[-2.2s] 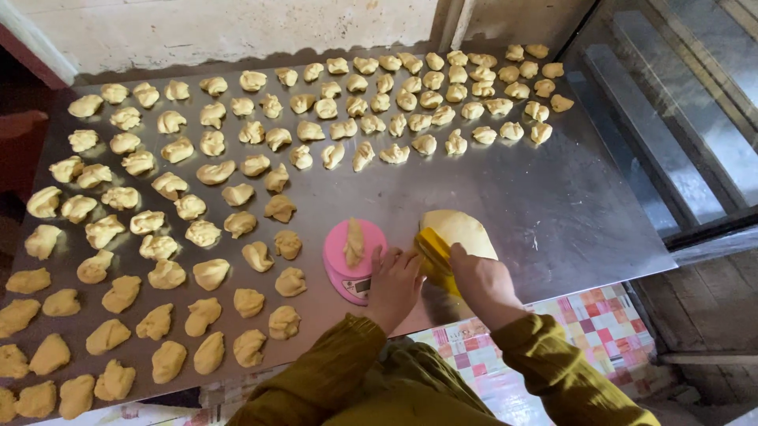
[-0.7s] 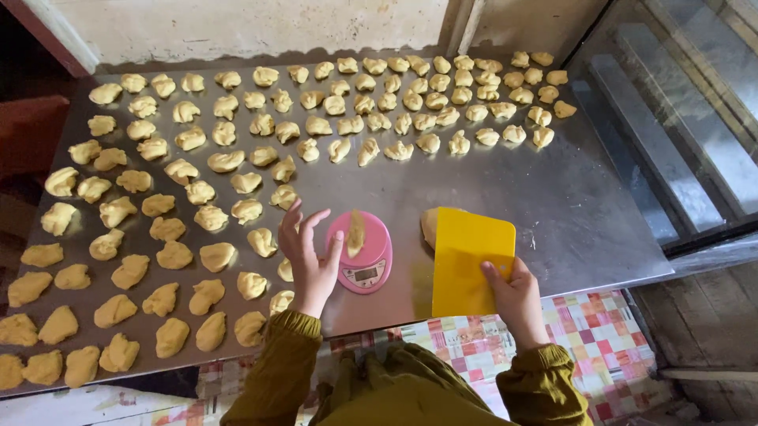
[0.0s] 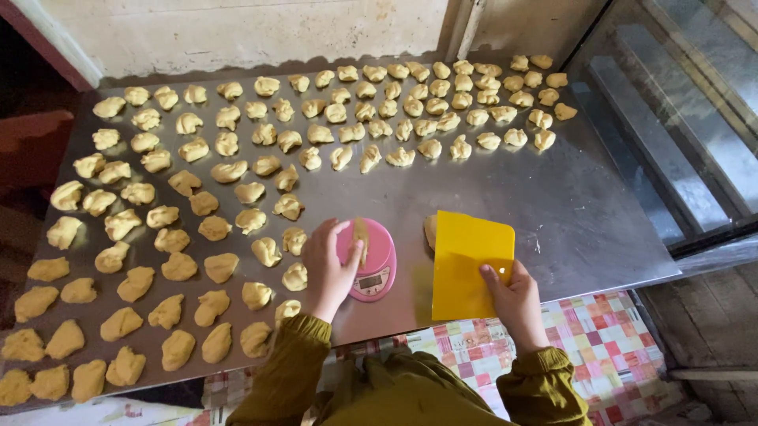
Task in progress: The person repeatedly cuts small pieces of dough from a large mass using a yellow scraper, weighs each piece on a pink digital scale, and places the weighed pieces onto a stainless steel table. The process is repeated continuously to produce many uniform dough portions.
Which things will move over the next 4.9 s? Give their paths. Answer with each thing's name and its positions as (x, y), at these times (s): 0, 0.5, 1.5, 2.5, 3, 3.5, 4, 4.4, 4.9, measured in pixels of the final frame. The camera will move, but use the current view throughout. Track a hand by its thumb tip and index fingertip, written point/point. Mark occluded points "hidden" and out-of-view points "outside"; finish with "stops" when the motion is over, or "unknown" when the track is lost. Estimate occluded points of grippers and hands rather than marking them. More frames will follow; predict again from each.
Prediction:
yellow plastic scraper: (473, 266) (495, 271) (665, 251) (524, 254) (459, 248) (424, 240) (430, 241) (465, 280) (450, 261)
small dough piece: (360, 238) (386, 208) (541, 147) (570, 135) stops
small dough piece: hidden hidden hidden hidden hidden hidden (414, 244) (368, 229) (363, 236)
left hand: (360, 243)/(347, 224) (384, 220)/(386, 195) (556, 143)/(547, 140) (467, 136)/(475, 142) (410, 254)/(409, 243) (413, 251)/(410, 232) (427, 258)/(410, 240) (369, 241)/(367, 226) (390, 258)/(385, 238)
right hand: (482, 265)/(489, 269) (506, 272)/(512, 278) (685, 254)/(677, 256) (541, 254)/(549, 265) (467, 245)/(479, 244) (433, 238)/(438, 224) (436, 236)/(451, 223) (479, 279)/(484, 275) (464, 259)/(470, 257)

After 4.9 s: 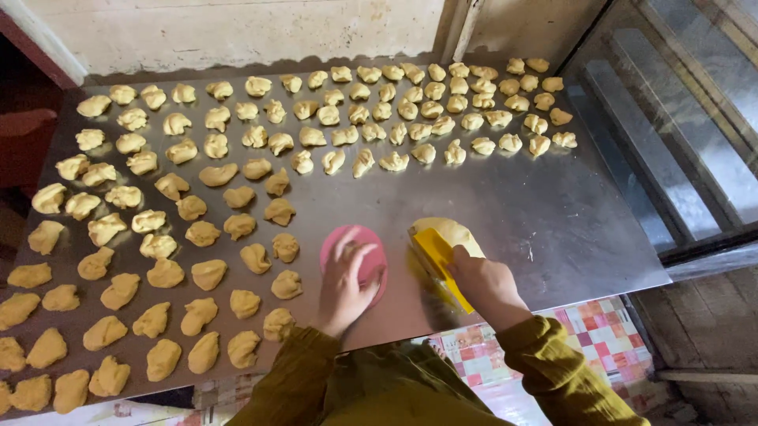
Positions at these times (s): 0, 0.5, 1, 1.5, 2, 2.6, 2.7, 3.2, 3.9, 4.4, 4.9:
yellow plastic scraper: (442, 267) (436, 253) (462, 267) (435, 261) (434, 296) (456, 268) (456, 269) (451, 268) (446, 275) (438, 288) (482, 271)
small dough piece: (353, 244) (349, 251) (349, 251) (349, 251) (349, 251) (349, 251) (349, 251) (349, 251) (349, 251) (331, 224) (314, 188)
left hand: (380, 265)/(375, 245) (425, 285)/(427, 263) (353, 255)/(355, 247) (427, 283)/(426, 267) (400, 283)/(407, 275) (340, 258)/(332, 237) (337, 261)/(329, 239) (425, 312)/(437, 301) (420, 291)/(426, 284) (328, 227)/(322, 210) (316, 197)/(315, 191)
right hand: (455, 265)/(462, 264) (443, 248)/(459, 244) (473, 270)/(490, 259) (445, 260)/(456, 254) (441, 288)/(450, 289) (470, 270)/(480, 264) (470, 269)/(479, 267) (461, 269)/(476, 264) (457, 276)/(476, 274) (452, 293)/(472, 296) (493, 277)/(518, 292)

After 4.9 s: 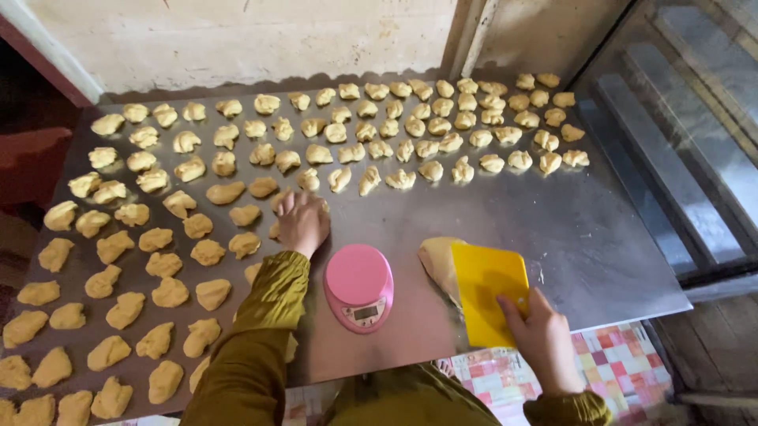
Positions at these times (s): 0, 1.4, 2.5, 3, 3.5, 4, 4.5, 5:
yellow plastic scraper: (490, 295) (429, 242) (445, 297) (469, 281) (453, 287) (452, 285) (449, 306) (462, 303)
left hand: (322, 215)/(322, 209) (420, 254)/(419, 236) (345, 295)/(310, 256) (363, 305)/(341, 270) (435, 323)/(439, 300) (437, 315)/(440, 297) (415, 309)/(422, 305) (382, 287)/(362, 262)
right hand: (503, 302)/(528, 318) (440, 241)/(453, 231) (453, 296)/(470, 288) (480, 291)/(497, 290) (479, 296)/(484, 300) (462, 284)/(472, 275) (462, 309)/(471, 310) (474, 308)/(478, 306)

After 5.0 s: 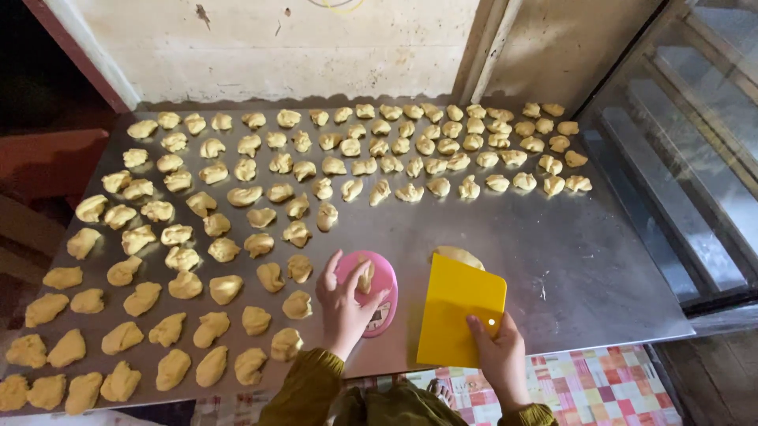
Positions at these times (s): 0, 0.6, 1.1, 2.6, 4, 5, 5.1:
yellow plastic scraper: (462, 312) (477, 306) (498, 305) (454, 291) (440, 304) stops
small dough piece: (364, 277) (363, 275) (363, 276) (428, 318) (359, 277) stops
left hand: (385, 292)/(367, 266) (349, 287)/(340, 270) (377, 288)/(359, 256) (419, 328)/(431, 320) (364, 294)/(364, 269) (322, 276)/(313, 249) (320, 276)/(311, 251)
right hand: (474, 317)/(478, 317) (489, 315)/(494, 313) (509, 316)/(518, 322) (459, 291)/(475, 292) (447, 304)/(458, 288) (448, 304)/(460, 293) (450, 304)/(465, 296)

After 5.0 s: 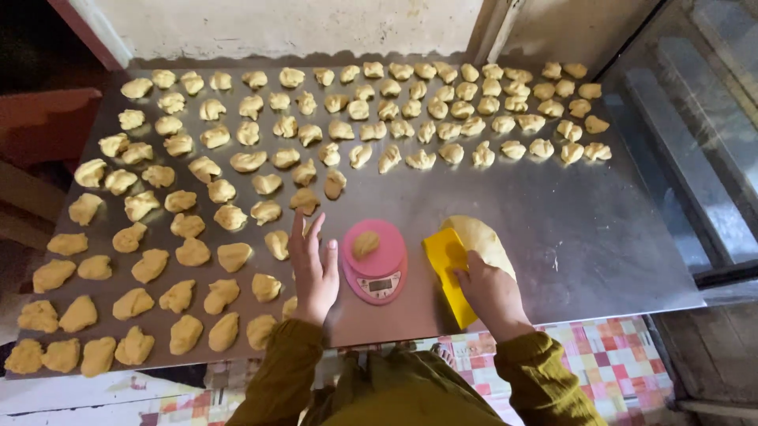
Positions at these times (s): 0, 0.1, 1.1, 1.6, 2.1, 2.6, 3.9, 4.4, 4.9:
yellow plastic scraper: (451, 275) (453, 273) (472, 301) (453, 312) (436, 294) (477, 291) (463, 323) (468, 305) (475, 299)
small dough piece: (365, 244) (365, 244) (430, 293) (409, 279) (388, 266) (368, 252) stops
left hand: (332, 243)/(323, 216) (330, 243)/(321, 218) (421, 304)/(432, 298) (421, 314)/(432, 305) (372, 267)/(381, 245) (336, 249)/(327, 218) (422, 309)/(433, 296) (400, 278)/(374, 238) (356, 256)/(338, 231)
right hand: (459, 272)/(471, 262) (461, 273)/(476, 265) (482, 299)/(497, 302) (459, 309)/(475, 308) (446, 289)/(461, 285) (487, 290)/(504, 302) (472, 317)/(488, 318) (480, 301)/(495, 314) (486, 297)/(492, 299)

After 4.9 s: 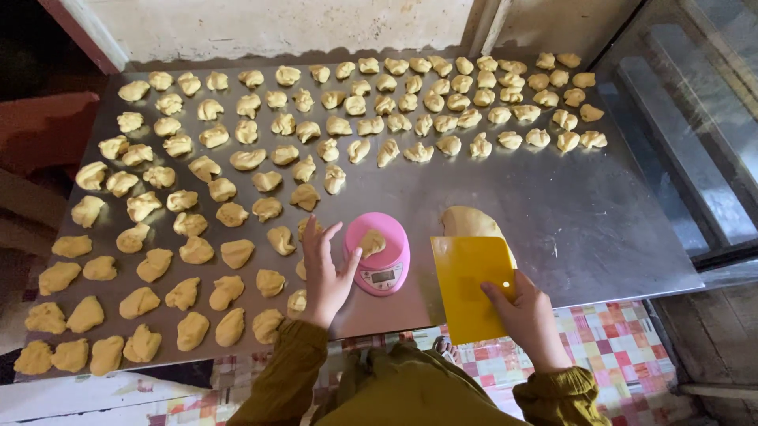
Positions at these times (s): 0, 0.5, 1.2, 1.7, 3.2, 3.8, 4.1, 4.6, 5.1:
yellow plastic scraper: (476, 288) (487, 285) (505, 266) (466, 262) (488, 292) (511, 273) (482, 271) (448, 273) (498, 279)
small dough piece: (372, 243) (372, 243) (369, 180) (362, 183) stops
left hand: (358, 249)/(339, 226) (376, 251)/(383, 236) (371, 195)/(376, 174) (442, 287)/(444, 261) (341, 243)/(335, 228) (389, 255)/(387, 238) (446, 294)/(446, 281) (444, 292)/(440, 275) (377, 236)/(374, 223)
right hand: (487, 285)/(493, 288) (499, 283)/(506, 288) (518, 272)/(532, 257) (475, 263)/(488, 254) (496, 297)/(505, 295) (519, 285)/(546, 290) (495, 273)/(506, 267) (455, 269)/(472, 267) (508, 284)/(516, 288)

